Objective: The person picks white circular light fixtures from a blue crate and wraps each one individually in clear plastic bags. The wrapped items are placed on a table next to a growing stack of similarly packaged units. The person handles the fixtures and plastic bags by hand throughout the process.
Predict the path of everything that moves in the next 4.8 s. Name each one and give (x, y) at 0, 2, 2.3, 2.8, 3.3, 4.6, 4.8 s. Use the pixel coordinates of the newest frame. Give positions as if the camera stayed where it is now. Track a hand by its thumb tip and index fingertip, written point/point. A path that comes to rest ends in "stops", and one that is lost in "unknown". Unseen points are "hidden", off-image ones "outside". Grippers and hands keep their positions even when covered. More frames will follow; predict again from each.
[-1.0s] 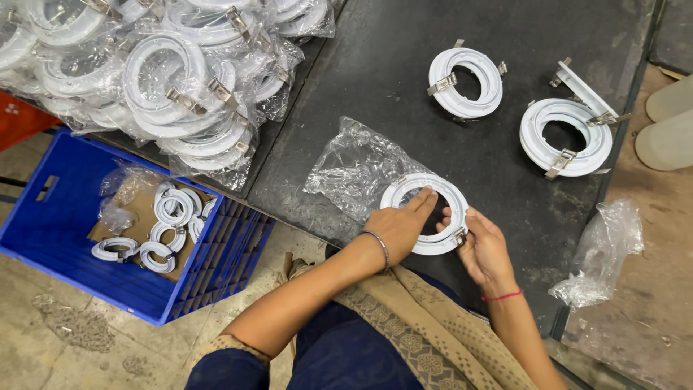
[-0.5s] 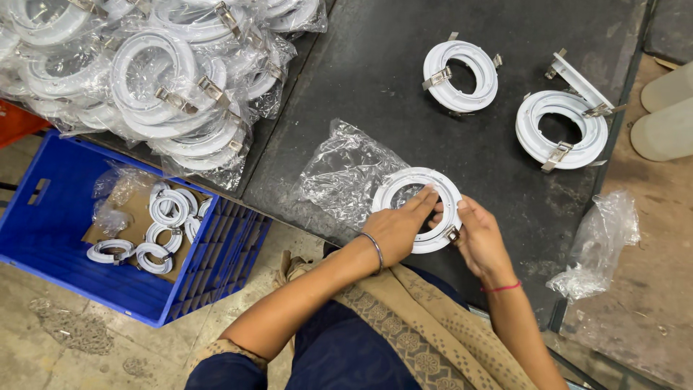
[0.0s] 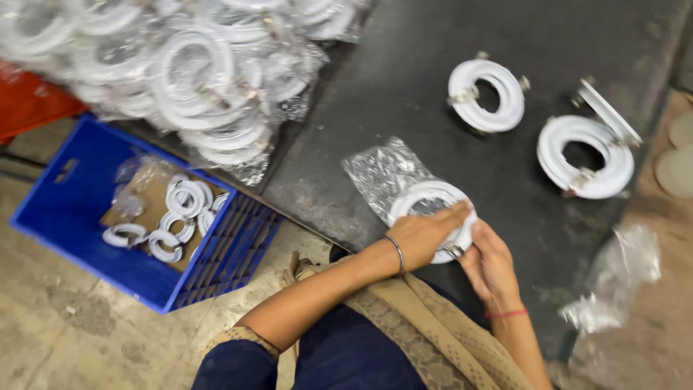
white ring light fixture with metal clips: (432, 220) (429, 160) (436, 218) (460, 264) hidden (441, 258) (430, 254)
clear plastic bag: (388, 180) (402, 199) (457, 201) outside hidden (457, 277) (435, 262)
left hand: (433, 243)/(467, 209) (443, 193)/(442, 155) (423, 185)/(438, 174) (485, 234)/(501, 220) (514, 251)/(532, 226) (411, 218)/(414, 219) (423, 260)/(410, 202)

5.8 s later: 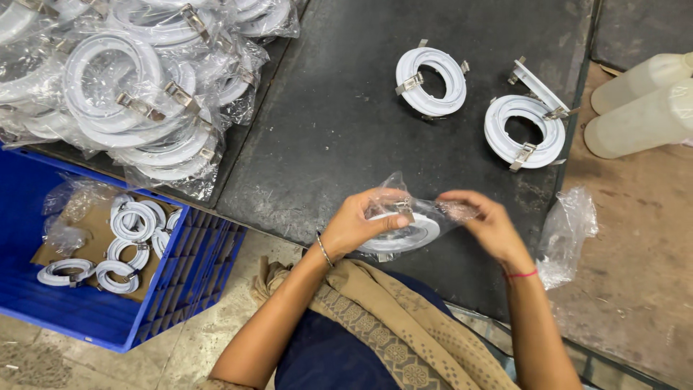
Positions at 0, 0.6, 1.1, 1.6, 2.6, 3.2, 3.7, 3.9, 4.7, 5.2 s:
white ring light fixture with metal clips: (397, 231) (396, 240) (412, 249) (421, 251) (429, 242) (427, 235) (414, 250) (410, 252) (396, 238) (400, 239)
clear plastic bag: (409, 219) (401, 225) (414, 239) (422, 242) (429, 235) (428, 231) (417, 250) (414, 253) (397, 234) (401, 232)
left hand: (403, 222)/(405, 200) (413, 207)/(404, 195) (414, 221)/(408, 212) (434, 259)/(433, 238) (435, 224)/(425, 219) (428, 212)/(420, 205) (407, 220)/(415, 211) (390, 212)/(395, 195) (396, 225)/(400, 208) (399, 222)/(397, 207)
right hand: (455, 218)/(442, 197) (416, 223)/(417, 196) (427, 222)/(418, 211) (427, 218)/(418, 216) (446, 211)/(435, 202) (455, 201)/(434, 196) (422, 245)/(408, 239) (411, 253)/(405, 258) (420, 216)/(419, 215) (420, 222)/(421, 219)

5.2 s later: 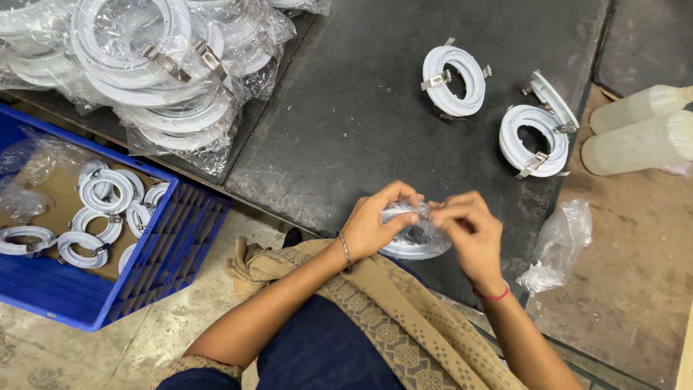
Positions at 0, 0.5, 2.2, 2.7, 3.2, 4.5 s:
white ring light fixture with metal clips: (414, 233) (409, 232) (409, 215) hidden hidden hidden
left hand: (415, 216)/(414, 201) (416, 217)/(420, 209) (426, 206)/(430, 207) unknown
right hand: (434, 218)/(435, 215) (425, 235)/(426, 224) (439, 196)/(433, 184) unknown

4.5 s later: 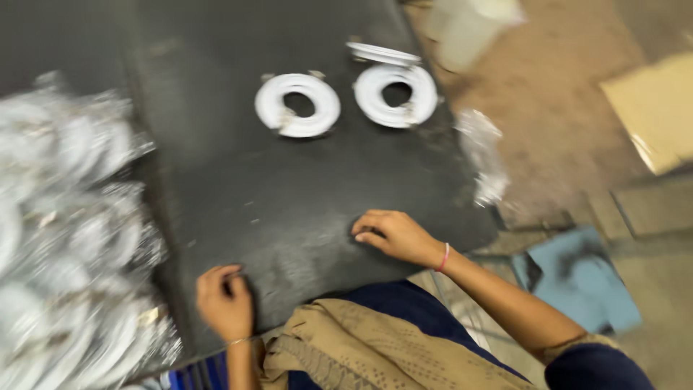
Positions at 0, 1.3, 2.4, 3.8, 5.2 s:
white ring light fixture with metal clips: (298, 104) (298, 104) (298, 104) (298, 104) (334, 175)
clear plastic bag: hidden (399, 174) (335, 190) (285, 255) (242, 245)
left hand: (232, 276)/(234, 269) (365, 167)/(373, 162) (302, 193)/(287, 178) (312, 226)/(306, 229) (276, 233)/(283, 199)
right hand: (359, 236)/(357, 230) (467, 168)/(477, 146) (327, 161)/(318, 120) (334, 216)/(335, 205) (378, 195)/(358, 179)

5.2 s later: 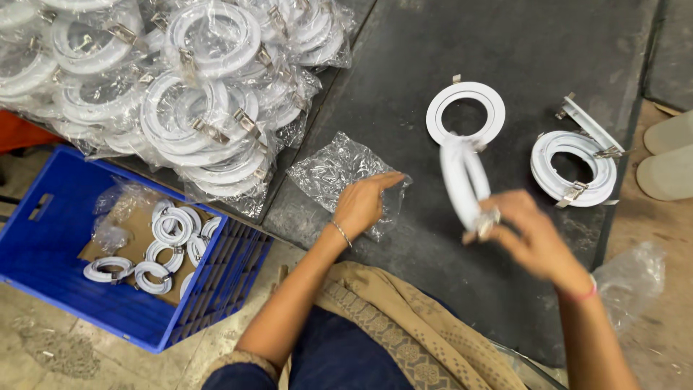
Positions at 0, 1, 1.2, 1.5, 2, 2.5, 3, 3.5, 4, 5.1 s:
white ring light fixture with metal clips: (467, 186) (412, 235) (410, 230) (406, 223) (403, 207) (395, 206) (404, 219) (400, 222) (388, 216) (386, 215)
clear plastic bag: (344, 182) (388, 172) (393, 170) (386, 172) (369, 190) (360, 190) (369, 203) (366, 203) (366, 198) (372, 201)
left hand: (374, 195)/(401, 174) (398, 222)/(428, 207) (371, 209)/(377, 194) (368, 224)/(361, 220) (398, 253)/(394, 241) (399, 254)/(394, 238) (408, 235)/(397, 221) (448, 198)/(444, 196) (443, 198)/(444, 194) (416, 245)/(404, 225)
right hand: (483, 233)/(478, 207) (450, 266)/(422, 248) (445, 261)/(422, 243) (438, 255)/(418, 236) (436, 240)/(423, 218) (421, 229)/(419, 221) (441, 220)/(443, 208) (440, 224)/(444, 220) (426, 242)/(430, 217) (419, 240)/(427, 224)

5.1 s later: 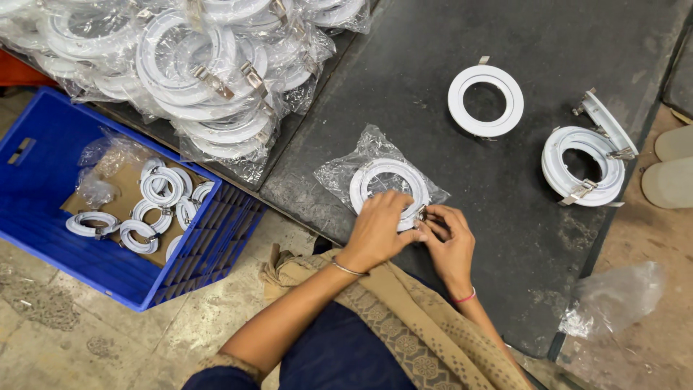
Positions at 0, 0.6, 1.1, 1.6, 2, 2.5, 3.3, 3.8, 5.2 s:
white ring light fixture with metal clips: (389, 195) (389, 194) (392, 191) (371, 180) (363, 174) (372, 170) (414, 239) (426, 253) (446, 265)
clear plastic bag: (376, 179) (375, 182) (381, 181) (373, 177) (366, 170) (373, 166) (429, 228) (441, 239) (453, 259)
left hand: (416, 228)/(406, 207) (412, 226)/(405, 216) (416, 232)/(417, 226) (406, 234)/(410, 225) (378, 220)/(393, 182) (391, 200)/(405, 169) (423, 230)/(434, 210) (447, 239)/(449, 224) (462, 252)/(458, 227)
right hand: (418, 224)/(427, 209) (416, 227)/(424, 213) (423, 227)/(428, 209) (409, 212)/(409, 189) (397, 203)/(405, 187) (447, 210)/(455, 196) (491, 209)/(481, 202) (456, 255)/(463, 230) (463, 249)/(463, 226)

